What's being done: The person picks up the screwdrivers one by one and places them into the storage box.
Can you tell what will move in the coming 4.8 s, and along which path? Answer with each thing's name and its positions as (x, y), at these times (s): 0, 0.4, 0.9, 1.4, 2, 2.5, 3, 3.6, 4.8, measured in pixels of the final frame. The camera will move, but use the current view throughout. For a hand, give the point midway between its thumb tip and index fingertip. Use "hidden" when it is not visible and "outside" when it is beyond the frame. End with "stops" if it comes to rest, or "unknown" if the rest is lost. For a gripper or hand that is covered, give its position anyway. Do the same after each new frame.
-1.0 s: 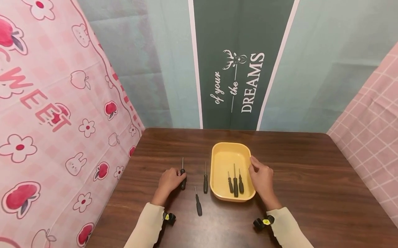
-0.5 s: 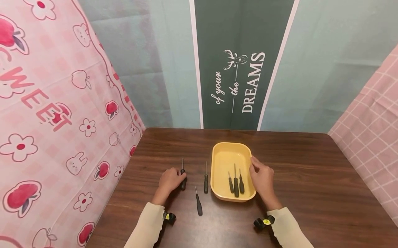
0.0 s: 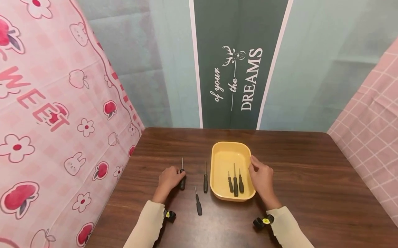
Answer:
large black-handled screwdriver: (182, 174) (182, 174) (183, 172) (188, 172) (196, 170) (203, 168) (206, 166) (209, 166) (215, 167)
left hand: (183, 178) (183, 178) (184, 176) (190, 176) (198, 174) (205, 173) (208, 172) (212, 171) (217, 171)

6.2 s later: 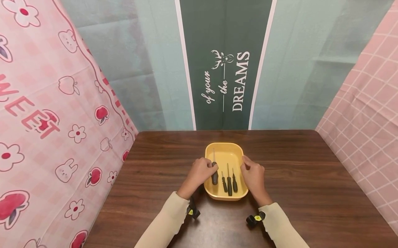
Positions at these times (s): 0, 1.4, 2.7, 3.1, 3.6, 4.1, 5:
large black-handled screwdriver: (215, 167) (219, 169) (219, 171) stops
left hand: (215, 170) (220, 172) (221, 175) (222, 176) (222, 176) (222, 177) (225, 180)

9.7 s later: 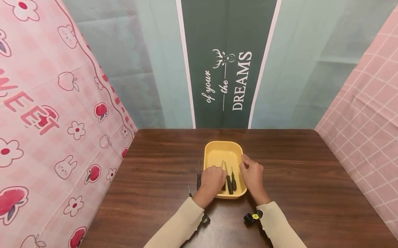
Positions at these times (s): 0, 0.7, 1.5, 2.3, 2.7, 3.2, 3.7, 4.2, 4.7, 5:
left hand: (225, 177) (220, 171) (217, 171) (215, 171) (209, 173) (204, 176) (200, 180) (198, 182) (197, 185) (196, 188)

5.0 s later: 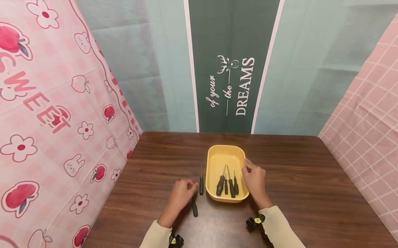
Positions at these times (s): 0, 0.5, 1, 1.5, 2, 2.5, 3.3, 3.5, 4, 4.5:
slim black-handled screwdriver: (194, 203) (194, 203) (194, 203) (194, 204) (194, 204) (193, 204) (194, 203) (194, 202) (195, 200) (200, 196)
left hand: (199, 189) (199, 193) (200, 197) (202, 200) (200, 203) (199, 204) (198, 202) (198, 201) (200, 198) (204, 194)

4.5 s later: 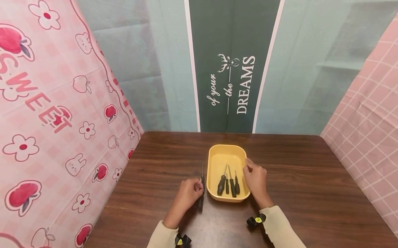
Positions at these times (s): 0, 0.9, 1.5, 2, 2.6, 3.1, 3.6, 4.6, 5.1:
slim black-handled screwdriver: (201, 195) (204, 189) (205, 187) (206, 186) (210, 184) (211, 182) (212, 181) (215, 180) (217, 181)
left hand: (205, 192) (209, 186) (210, 183) (212, 182) (214, 180) (217, 178) (218, 177) (221, 177) (223, 177)

